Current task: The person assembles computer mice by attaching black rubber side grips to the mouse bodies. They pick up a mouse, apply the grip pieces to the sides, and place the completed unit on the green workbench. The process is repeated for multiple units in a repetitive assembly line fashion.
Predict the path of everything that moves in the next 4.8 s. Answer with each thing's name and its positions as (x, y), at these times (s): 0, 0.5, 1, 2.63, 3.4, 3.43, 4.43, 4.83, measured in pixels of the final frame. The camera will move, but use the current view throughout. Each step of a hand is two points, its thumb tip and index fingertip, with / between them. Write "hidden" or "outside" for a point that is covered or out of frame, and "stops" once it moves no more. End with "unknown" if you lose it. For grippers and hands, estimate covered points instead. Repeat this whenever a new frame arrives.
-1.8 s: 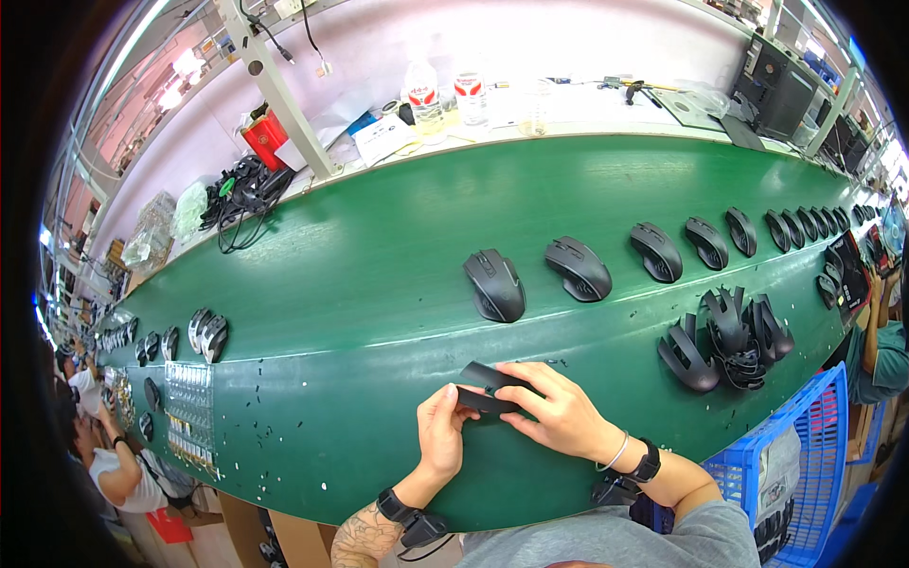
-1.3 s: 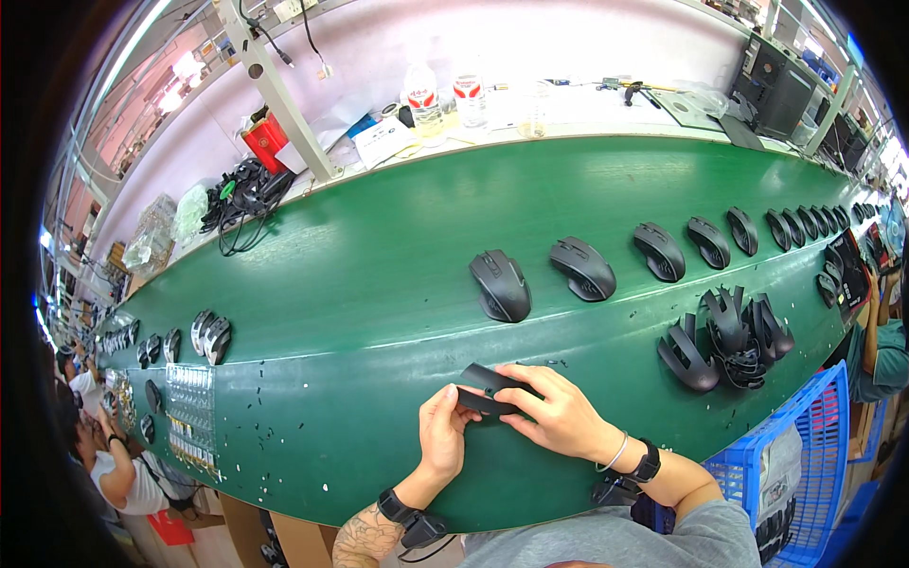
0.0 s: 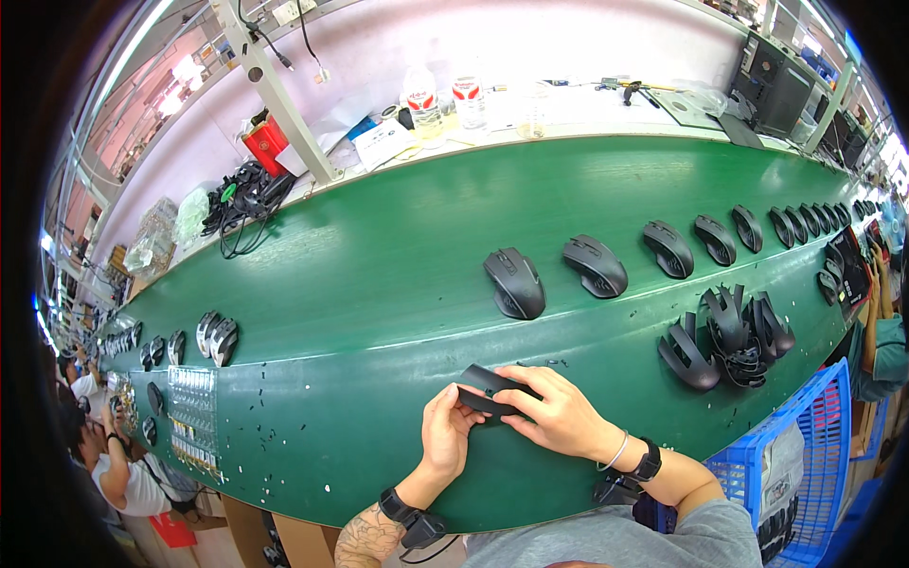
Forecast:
black mouse body: (223, 341) (223, 341) (223, 341) (223, 341) (223, 341) (223, 341) (242, 331) (241, 330)
left hand: (448, 385)/(478, 393) (448, 386)/(477, 393) (447, 385)/(477, 393) (446, 387)/(475, 395) (447, 385)/(476, 395) (447, 385)/(476, 395) (262, 322)/(236, 314) (255, 334)/(225, 321)
right hand: (510, 420)/(503, 398) (511, 421)/(502, 399) (510, 421)/(501, 399) (511, 422)/(490, 386) (511, 422)/(486, 388) (511, 421)/(486, 388) (506, 420)/(481, 402) (506, 421)/(482, 402)

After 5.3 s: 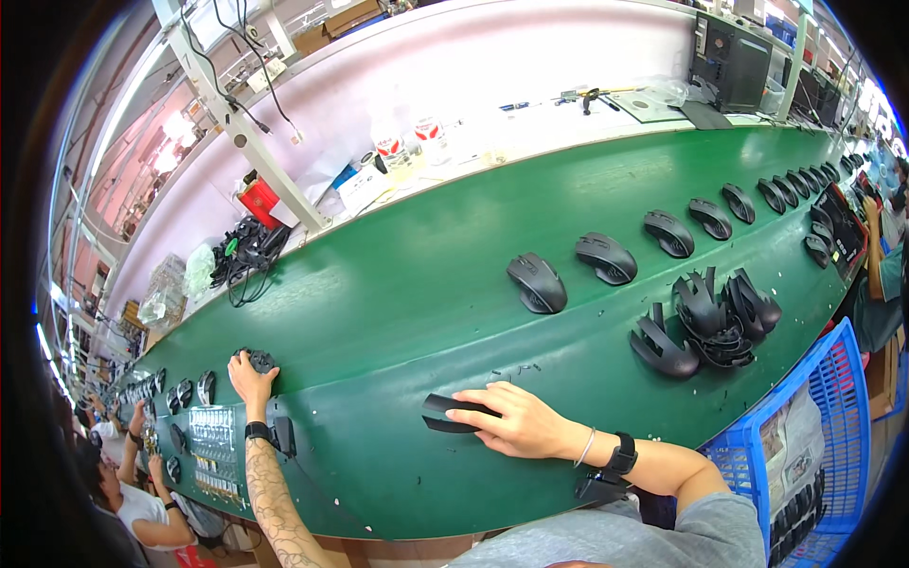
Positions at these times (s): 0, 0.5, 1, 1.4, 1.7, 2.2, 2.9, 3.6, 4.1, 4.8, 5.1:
black mouse top cover: (463, 415) (461, 412) (454, 392) (459, 394) (470, 396) (456, 396) (454, 398) (458, 399) (458, 397) (462, 405) (467, 402)
black mouse body: (257, 365) (337, 368) (439, 400) (432, 397) (441, 398) (431, 396) (431, 399) (436, 397) (438, 395) (441, 402) (447, 398)
left hand: (271, 375)/(242, 355) (299, 360)/(330, 347) (412, 389)/(430, 377) (422, 397)/(438, 377) (461, 406)/(448, 385) (461, 407)/(430, 389) (447, 406)/(432, 384) (437, 405)/(447, 383) (438, 405)/(451, 385) (474, 421)/(443, 393) (453, 413)/(444, 385)
right hand: (485, 431)/(452, 412) (480, 433)/(453, 409) (483, 425)/(468, 386) (484, 427)/(471, 381) (485, 426)/(473, 380) (479, 414)/(478, 376) (489, 400)/(510, 413) (483, 416)/(509, 411) (483, 423)/(505, 414) (490, 400)/(496, 407) (497, 388)/(501, 403)

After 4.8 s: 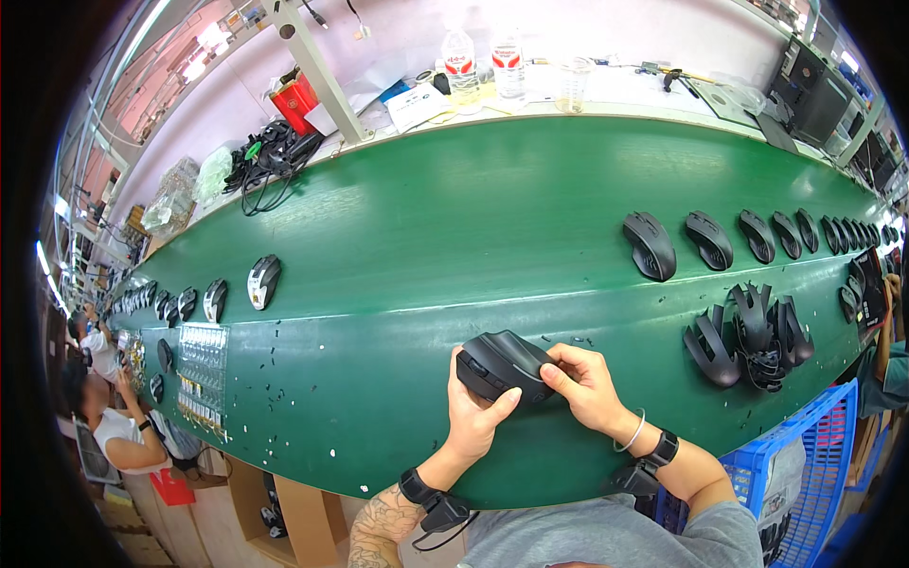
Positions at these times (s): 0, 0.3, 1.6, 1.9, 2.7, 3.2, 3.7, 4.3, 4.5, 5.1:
black mouse top cover: (507, 368) (514, 366) (508, 370) (505, 368) (504, 367) (504, 365) (520, 350) (519, 349) (518, 344) (521, 340)
black mouse body: (506, 369) (512, 366) (508, 370) (505, 368) (504, 367) (504, 365) (518, 358) (519, 358) (517, 353) (520, 349)
left hand: (520, 389)/(488, 350) (498, 377)/(490, 341) (458, 358)/(476, 357) (454, 356)/(476, 352) (454, 354)/(476, 349) (452, 355)/(482, 343) (471, 367)/(496, 339) (527, 392)/(531, 399) (519, 381)/(531, 397) (516, 375)/(528, 396)
right hand: (541, 368)/(542, 375) (549, 356)/(547, 372) (525, 397)/(534, 336) (525, 397)/(534, 336) (525, 398)/(534, 336) (526, 397)/(535, 333) (535, 382)/(543, 339) (541, 366)/(534, 352) (532, 376)/(544, 336) (534, 374)/(552, 329)

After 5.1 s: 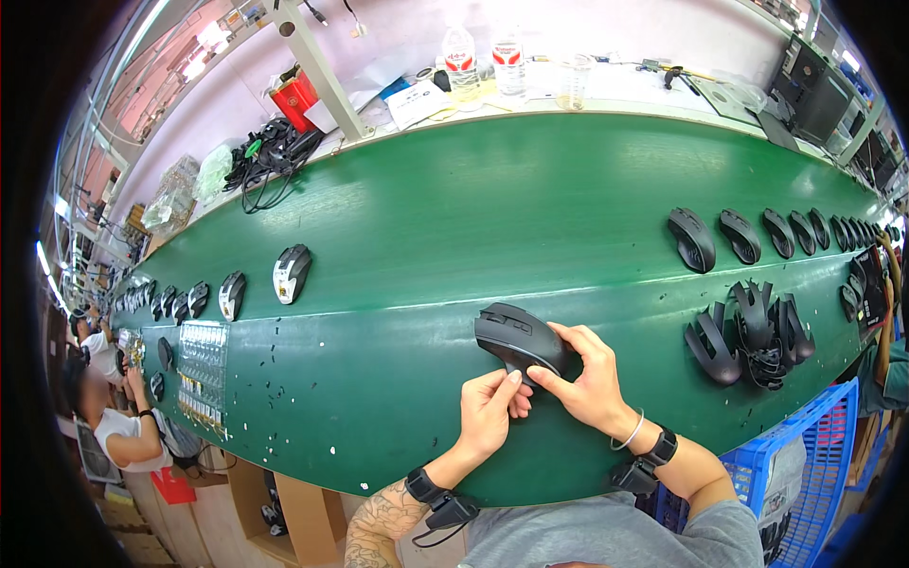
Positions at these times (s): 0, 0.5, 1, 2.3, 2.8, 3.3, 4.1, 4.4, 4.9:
black mouse top cover: (521, 337) (521, 338) (522, 344) (621, 246) stops
black mouse body: (520, 345) (519, 347) (522, 352) (621, 250) stops
right hand: (534, 371)/(552, 325) (530, 372)/(552, 326) (543, 359)/(538, 340) (614, 290)/(618, 281) (615, 291)/(616, 282) (616, 291)/(616, 283) (616, 291)/(615, 283) (616, 291)/(615, 283) (624, 296)/(619, 285)

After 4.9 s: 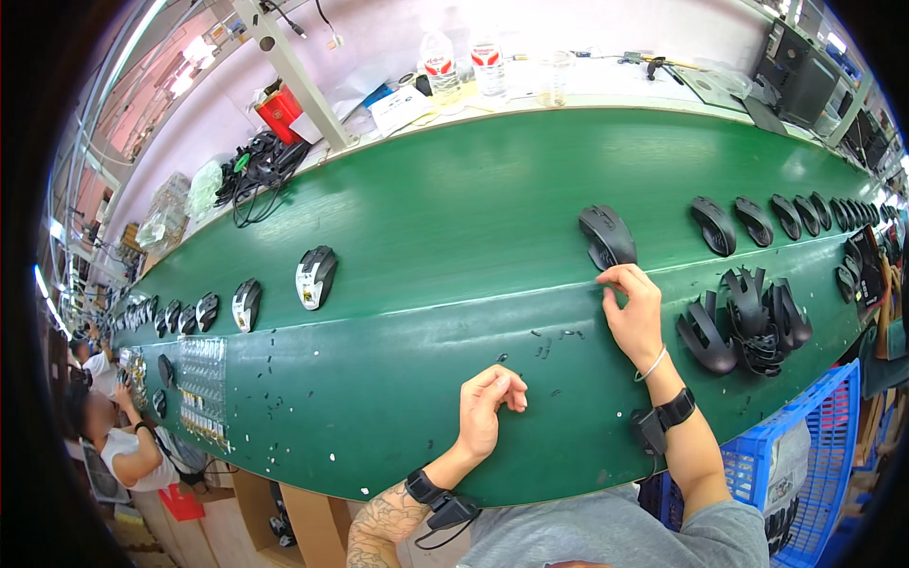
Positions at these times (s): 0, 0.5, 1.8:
black mouse top cover: (707, 339) (700, 334) (590, 324)
right hand: (613, 290)/(608, 280) (693, 334)/(687, 314) (606, 349)/(585, 282)

